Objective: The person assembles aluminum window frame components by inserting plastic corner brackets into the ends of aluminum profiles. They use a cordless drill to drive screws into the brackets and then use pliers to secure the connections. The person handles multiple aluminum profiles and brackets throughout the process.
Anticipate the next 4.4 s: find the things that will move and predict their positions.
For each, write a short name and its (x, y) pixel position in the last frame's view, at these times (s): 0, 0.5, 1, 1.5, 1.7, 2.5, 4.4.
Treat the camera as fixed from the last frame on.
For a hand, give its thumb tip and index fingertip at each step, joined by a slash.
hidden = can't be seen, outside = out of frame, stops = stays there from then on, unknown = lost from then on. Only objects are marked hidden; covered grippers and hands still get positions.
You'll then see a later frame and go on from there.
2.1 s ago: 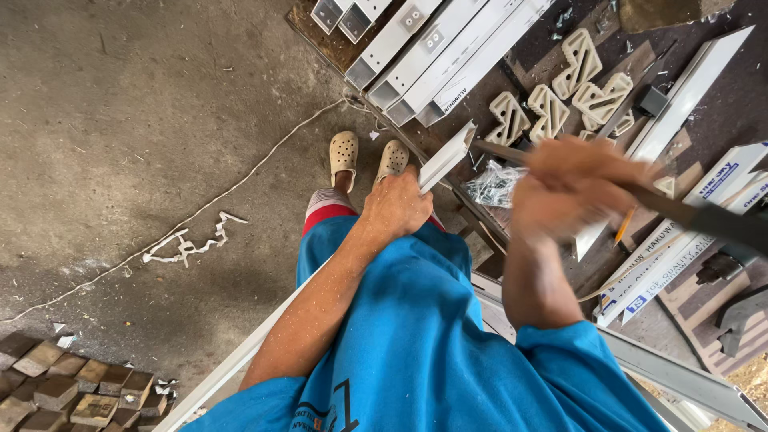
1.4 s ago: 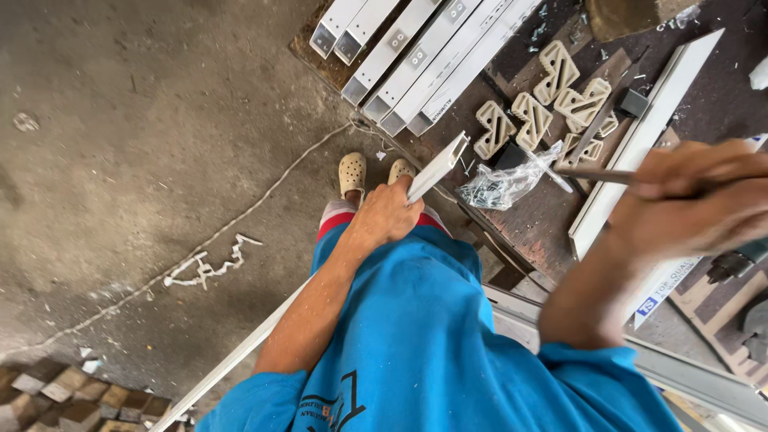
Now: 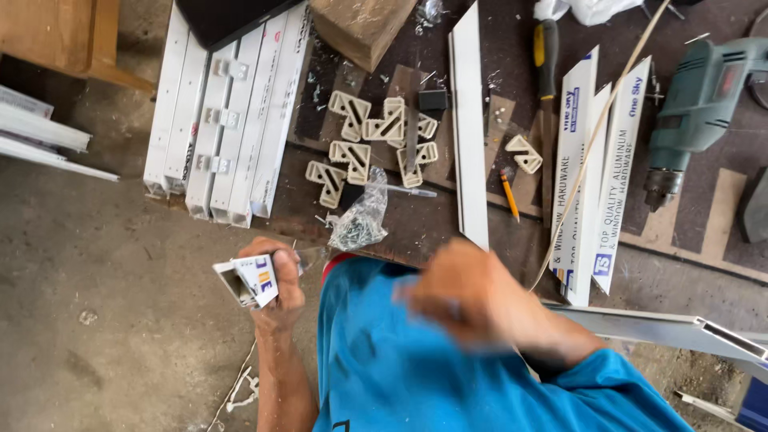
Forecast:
long white aluminum profile: (252, 282) (279, 248) (252, 276) (234, 272) (235, 269) (228, 258) hidden
cream plastic corner bracket: (523, 154) (522, 151) (239, 250) (198, 247) (199, 249) (220, 229) hidden
left hand: (287, 251)/(280, 249) (310, 227)/(264, 213) (303, 196)/(235, 180) (303, 196)/(219, 174) (304, 194)/(219, 170) (306, 192)/(188, 163) unknown
right hand: (423, 314)/(420, 310) (520, 158)/(538, 146) (319, 221)/(320, 194) (275, 212)/(264, 194) (270, 213)/(252, 195) (279, 227)/(246, 188) (285, 101)/(288, 95)

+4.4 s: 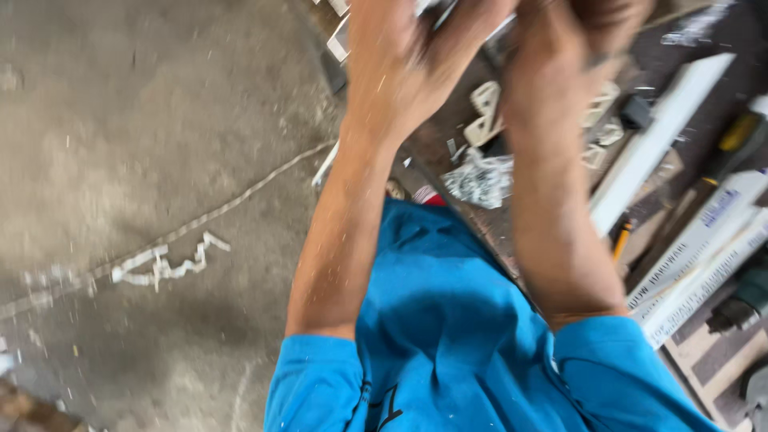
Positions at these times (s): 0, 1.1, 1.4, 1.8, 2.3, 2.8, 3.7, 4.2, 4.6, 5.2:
long white aluminum profile: hidden (346, 154) (365, 127) (495, 53) (471, 71) (475, 133) (284, 151) (284, 145) (286, 150) (308, 146)
cream plastic corner bracket: hidden (547, 56) (584, 16) (580, 36) (542, 66) (503, 85) (483, 59) (467, 39) (501, 31) (486, 35)
short white mitered aluminum profile: (654, 144) (654, 144) (654, 144) (654, 144) (654, 144) (654, 144) (616, 172) (619, 167) (603, 166) (563, 137)
right hand: outside (588, 71)/(591, 52) (618, 52)/(617, 30) (603, 57)/(610, 36) (630, 96)/(657, 80) (607, 138)/(663, 124) (593, 192)/(650, 141) (620, 182)/(657, 127) (607, 183)/(641, 127) (591, 173)/(612, 117)

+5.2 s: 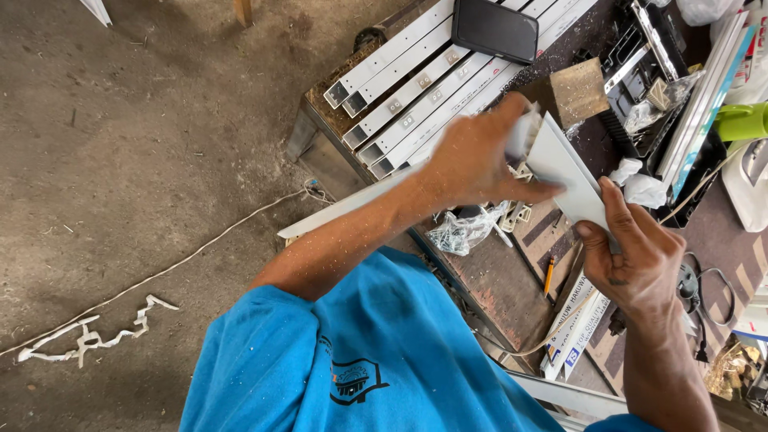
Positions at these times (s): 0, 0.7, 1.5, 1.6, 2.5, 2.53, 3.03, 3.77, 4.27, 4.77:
long white aluminum profile: (378, 192) (372, 192) (382, 188) (381, 190) (388, 198) (389, 198) (404, 200) (460, 219) (508, 207) (384, 214)
short white mitered aluminum profile: (582, 192) (581, 194) (593, 199) (592, 201) (594, 195) (594, 195) (604, 202) (621, 214) (659, 168) (412, 18)
left hand: (559, 195)/(528, 124) (534, 155)/(546, 123) (544, 164)/(545, 146) (548, 164)/(549, 142) (557, 167)/(555, 162) (559, 168)/(553, 162) (559, 171)/(546, 155) (559, 199)/(598, 148) (547, 224)/(559, 220) (448, 198)/(448, 176)
right hand: (589, 215)/(608, 181) (581, 223)/(602, 178) (586, 222)/(623, 173) (591, 224)/(636, 173) (582, 190)/(593, 160) (583, 190)/(593, 158) (593, 190)/(589, 163) (600, 197)/(587, 169) (574, 187)/(573, 177) (341, 247)/(332, 195)

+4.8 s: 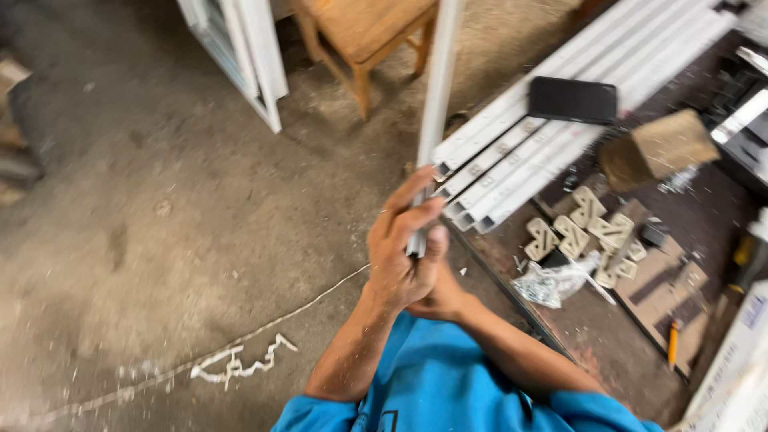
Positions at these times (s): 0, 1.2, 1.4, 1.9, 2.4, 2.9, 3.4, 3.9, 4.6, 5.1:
long white aluminum profile: (416, 246) (543, 223) (547, 213) (538, 211) (539, 207) (525, 206) (522, 223) (567, 242) (570, 224) (538, 271)
metal file with black and yellow handle: (732, 298) (732, 298) (732, 298) (732, 298) (732, 298) (732, 298) (732, 298) (732, 298) (714, 270) (752, 188)
short white mitered aluminum profile: (434, 102) (509, 117) (499, 116) (481, 126) (490, 124) (501, 125) (526, 143) (529, 164) (499, 144) (470, 132)
left hand: (443, 222)/(440, 205) (624, 230)/(597, 199) (605, 209)/(586, 189) (598, 197)/(580, 183) (598, 195)/(579, 177) (596, 198)/(575, 179) (574, 195)/(561, 175) (558, 212)/(541, 197) (564, 202)/(546, 192) (595, 208)/(586, 193)
right hand: (394, 279)/(392, 239) (490, 240)/(481, 210) (500, 224)/(492, 200) (494, 219)/(482, 201) (497, 212)/(487, 197) (483, 231)/(477, 212) (479, 230)/(471, 208) (584, 287)/(579, 262) (697, 279)/(711, 276) (733, 176)/(722, 167)

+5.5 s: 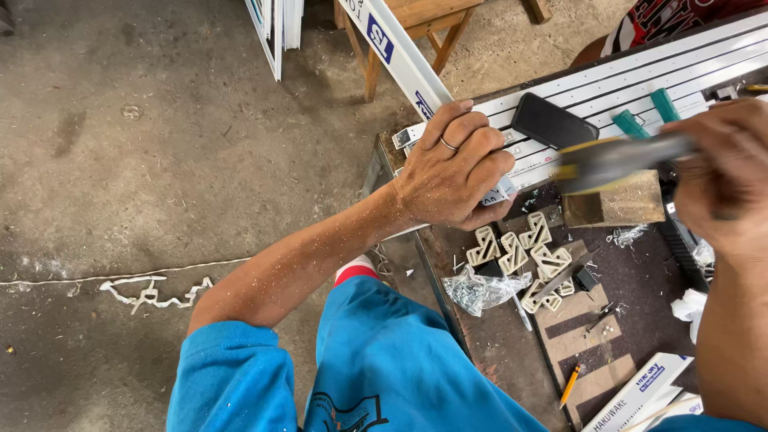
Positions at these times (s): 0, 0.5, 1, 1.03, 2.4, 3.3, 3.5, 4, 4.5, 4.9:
long white aluminum profile: (414, 229) (426, 230) (463, 226) (463, 227) (499, 224) (492, 203) (509, 202) (500, 241) stops
metal file with black and yellow handle: (678, 146) (670, 168) (651, 352) (648, 356) stops
short white mitered aluminum profile: (402, 60) (412, 58) (415, 50) (416, 51) (423, 46) (434, 70) (430, 48) (438, 52) (428, 51) (433, 57)
left hand: (505, 194)/(506, 160) (511, 200)/(507, 164) (515, 177)/(504, 158) (515, 178)/(505, 159) (507, 190)/(495, 166) (483, 190)/(475, 168) (485, 176)/(490, 137) (500, 187)/(504, 153) stops
right hand: (677, 147)/(663, 131) (681, 163)/(665, 155) (630, 367)/(647, 353) (630, 369)/(648, 354) (472, 229)/(491, 194) (490, 213)/(512, 193) (500, 202)/(527, 185) (501, 198)/(528, 178) stops

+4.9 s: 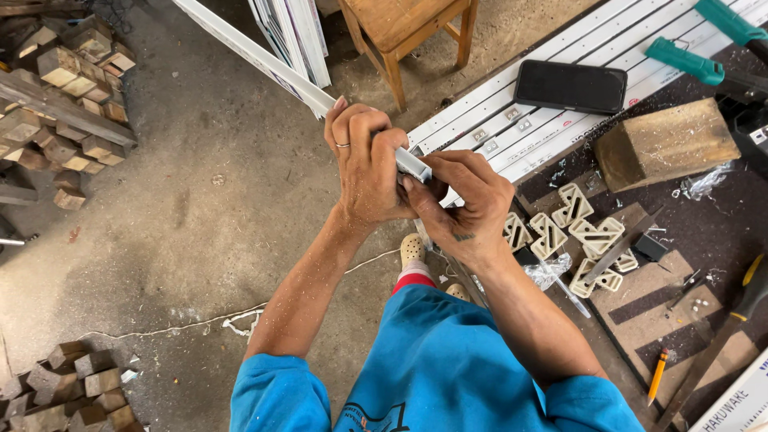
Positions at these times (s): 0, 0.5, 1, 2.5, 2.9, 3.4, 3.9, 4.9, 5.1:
long white aluminum profile: (422, 226) (428, 190) (425, 191) (431, 205) (425, 202) (407, 188) (406, 223) (420, 227) (414, 230)
short white mitered aluminum profile: (294, 82) (304, 83) (305, 97) (282, 79) (268, 87) (263, 59) (295, 78) (328, 89) (324, 93)
orange cordless drill: hidden hidden (745, 12) (745, 12) (745, 12) outside (612, 253) (546, 328) (546, 329)
left hand: (428, 173)/(401, 143) (432, 176)/(405, 147) (426, 173)/(398, 145) (423, 186)/(378, 156) (413, 195)/(374, 179) (422, 180)/(383, 162) (436, 160)/(402, 148) (442, 168)/(409, 146) (442, 171)/(411, 150)
right hand: (411, 180)/(421, 161) (413, 185)/(416, 157) (412, 184)/(422, 164) (408, 219)/(416, 166) outside/(676, 7) outside (563, 277)/(608, 224) (505, 335)/(541, 304) (503, 341)/(552, 305)

